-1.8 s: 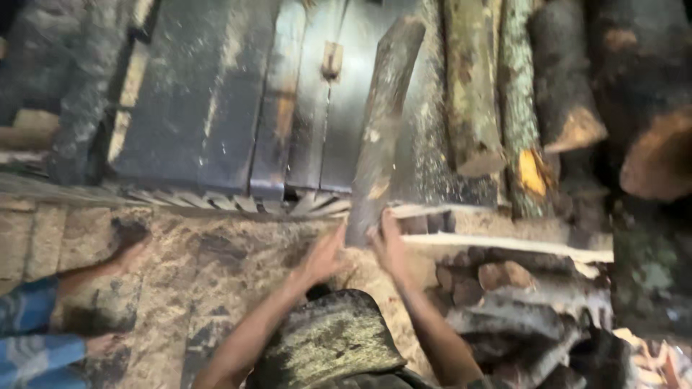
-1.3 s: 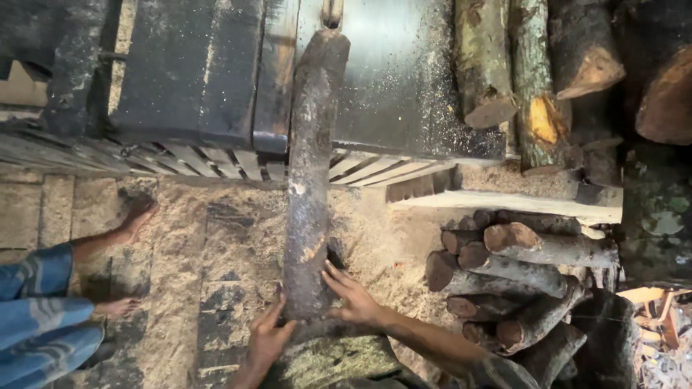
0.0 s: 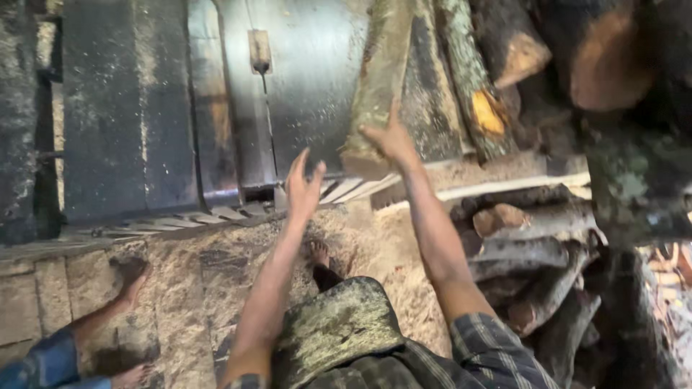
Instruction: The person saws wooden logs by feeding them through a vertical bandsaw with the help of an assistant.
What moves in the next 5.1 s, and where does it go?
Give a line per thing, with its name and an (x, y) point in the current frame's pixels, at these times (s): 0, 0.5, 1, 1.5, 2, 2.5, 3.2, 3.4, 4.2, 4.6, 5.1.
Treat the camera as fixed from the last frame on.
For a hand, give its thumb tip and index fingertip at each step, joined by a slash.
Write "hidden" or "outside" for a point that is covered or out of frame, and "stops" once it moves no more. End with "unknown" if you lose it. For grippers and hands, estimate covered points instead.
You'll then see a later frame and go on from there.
long yellow-green mottled log: (384, 70) (420, 146) (368, 230) (326, 292) (293, 232) (287, 183) (264, 111) (259, 99) (260, 63) (265, 29) outside
left hand: (322, 169)/(305, 152) (387, 263)/(370, 237) (339, 305)/(344, 294) outside/(336, 383) outside/(327, 355) (321, 371)/(324, 327) (302, 270)/(302, 239) (299, 244)/(290, 222) (279, 141)/(272, 136) (189, 177)/(153, 167) (186, 167)/(159, 159)
right hand: (363, 131)/(404, 97) (386, 224)/(413, 194) (347, 318)/(381, 264) outside/(365, 356) outside/(351, 312) (328, 352)/(342, 285) (306, 252)/(323, 193) (303, 226)/(317, 165) (284, 123)/(292, 69) (285, 52)/(294, 15) (389, 119)/(391, 110)

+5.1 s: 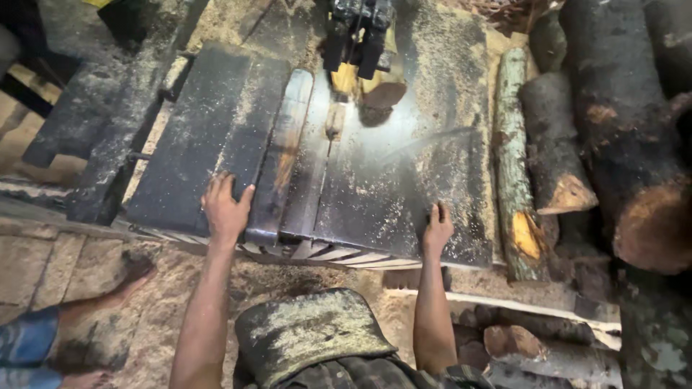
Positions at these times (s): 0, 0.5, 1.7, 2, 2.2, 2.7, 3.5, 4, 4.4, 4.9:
long yellow-green mottled log: (381, 67) (381, 67) (331, 278) (332, 216) (331, 183) (335, 144) (381, 93) (381, 93) (381, 93) (343, 278)
left hand: (251, 189)/(233, 176) (295, 207)/(278, 193) outside/(293, 379) (300, 365)/(296, 333) (305, 327)/(293, 297) (322, 241)/(310, 220) (303, 123)/(294, 115) (290, 271)/(281, 251) (259, 312)/(255, 298) (316, 368)/(310, 326)
right hand: (436, 204)/(438, 196) (426, 184)/(451, 173) outside/(350, 362) (322, 353)/(350, 317) (329, 310)/(352, 290) (346, 225)/(362, 207) (378, 128)/(380, 120) (401, 216)/(406, 211) (449, 149)/(460, 155) (324, 285)/(373, 246)

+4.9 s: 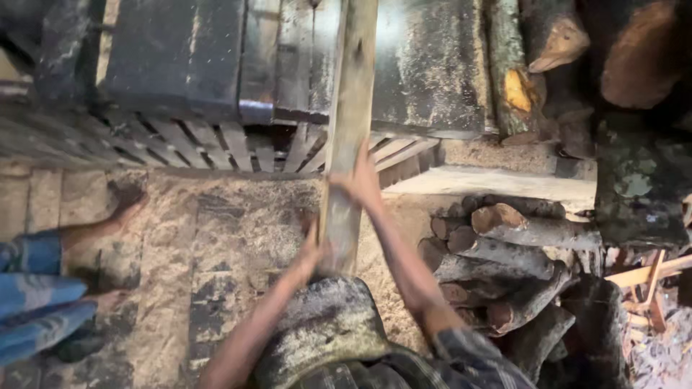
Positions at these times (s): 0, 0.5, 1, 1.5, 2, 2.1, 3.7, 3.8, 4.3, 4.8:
long yellow-green mottled log: (350, 124) (262, 76) outside outside outside outside hidden hidden hidden hidden
dark log with white patches and an orange cut spot: hidden hidden hidden hidden hidden hidden outside outside (499, 75) (369, 185)
left hand: (333, 250)/(321, 220) (298, 313)/(277, 270) (295, 205)/(272, 169) (308, 127)/(296, 98) (298, 38)/(290, 33) (299, 40)/(287, 37) outside (586, 36)/(562, 38) (465, 190)/(459, 167) (370, 332)/(354, 293)
right hand: (329, 180)/(373, 137) (281, 224)/(318, 173) (308, 179)/(329, 133) (338, 150)/(341, 86) outside outside (603, 30)/(612, 12) (541, 90)/(577, 35) (466, 168)/(503, 135) (363, 308)/(385, 261)

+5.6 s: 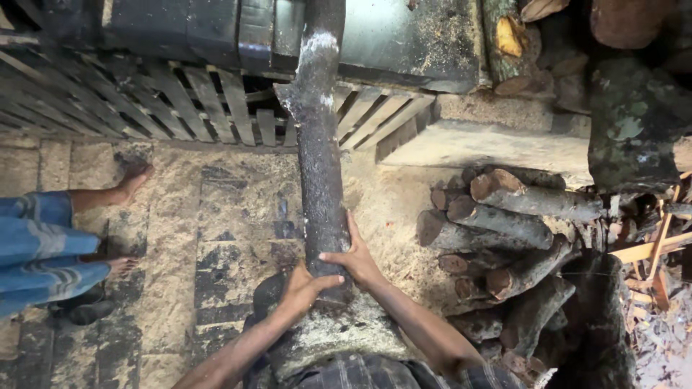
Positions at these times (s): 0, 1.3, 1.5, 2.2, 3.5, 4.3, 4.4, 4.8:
dark log with white patches and an orange cut spot: (319, 140) (310, 62) (308, 44) outside outside outside (394, 14) (344, 142)
left hand: (337, 282)/(326, 262) (326, 199)/(322, 184) (323, 175)/(314, 163) (320, 74)/(323, 75) (234, 17)/outside (321, 81)/(295, 56) (349, 111)/(329, 90) (337, 289)/(314, 244)
right hand: (324, 260)/(349, 213) (311, 176)/(334, 143) (309, 151)/(335, 119) (316, 46)/(334, 34) outside (391, 41)/(423, 16) (373, 69)/(416, 34) (333, 234)/(364, 189)

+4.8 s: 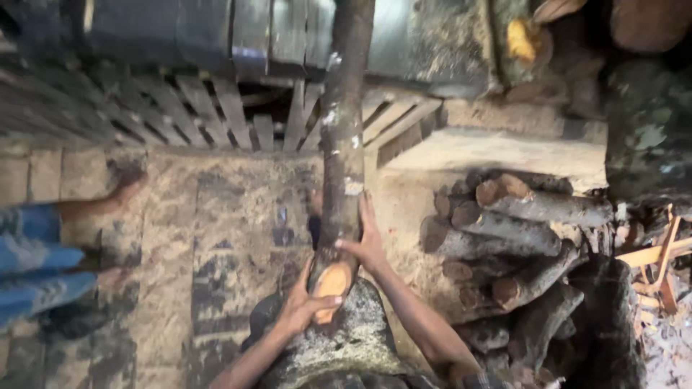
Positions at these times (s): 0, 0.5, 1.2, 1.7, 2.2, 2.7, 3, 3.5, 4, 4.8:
dark log with white patches and an orange cut spot: (343, 146) (319, 145) (309, 83) outside outside outside outside stops
left hand: (338, 301)/(313, 252) (332, 305)/(304, 259) (324, 255)/(293, 213) (311, 150)/(279, 115) (314, 49)/(281, 21) (316, 23)/(281, 9) (267, 188)/(250, 177) (305, 292)/(305, 297) (294, 358)/(302, 361) (158, 346)/(157, 342)
right hand: (333, 242)/(364, 194) (316, 276)/(353, 222) (309, 225)/(342, 176) (299, 114)/(327, 83) (325, 5)/outside outside (354, 22)/(363, 11) (280, 190)/(288, 188) (168, 275)/(163, 272) (104, 222)/(102, 227)

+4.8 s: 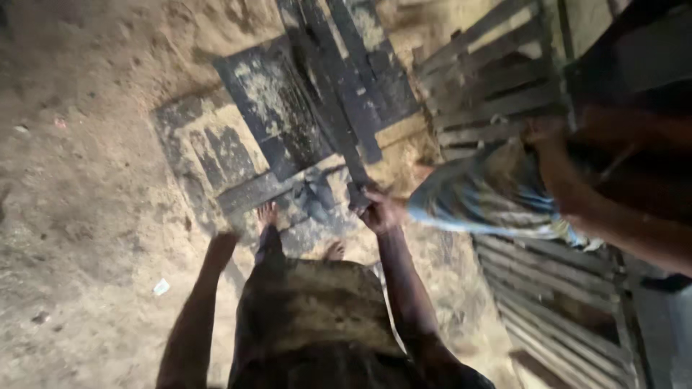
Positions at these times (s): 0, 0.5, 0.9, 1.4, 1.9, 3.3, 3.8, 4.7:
long flat dark strip: (330, 103) (325, 75) (244, 145) (448, 292) (453, 289) (513, 277) stops
left hand: (248, 226)/(251, 221) (303, 135)/(306, 137) (278, 239)/(298, 230) (358, 300)/(369, 294) (376, 316)/(384, 299) (358, 358)/(381, 340) (276, 371)/(315, 332) (410, 358)/(443, 339)
right hand: (363, 189)/(357, 182) (319, 176)/(329, 164) (278, 244)/(300, 229) (332, 298)/(357, 293) (463, 319)/(455, 305) (420, 368)/outside (335, 345)/(377, 366) (415, 364)/(458, 365)

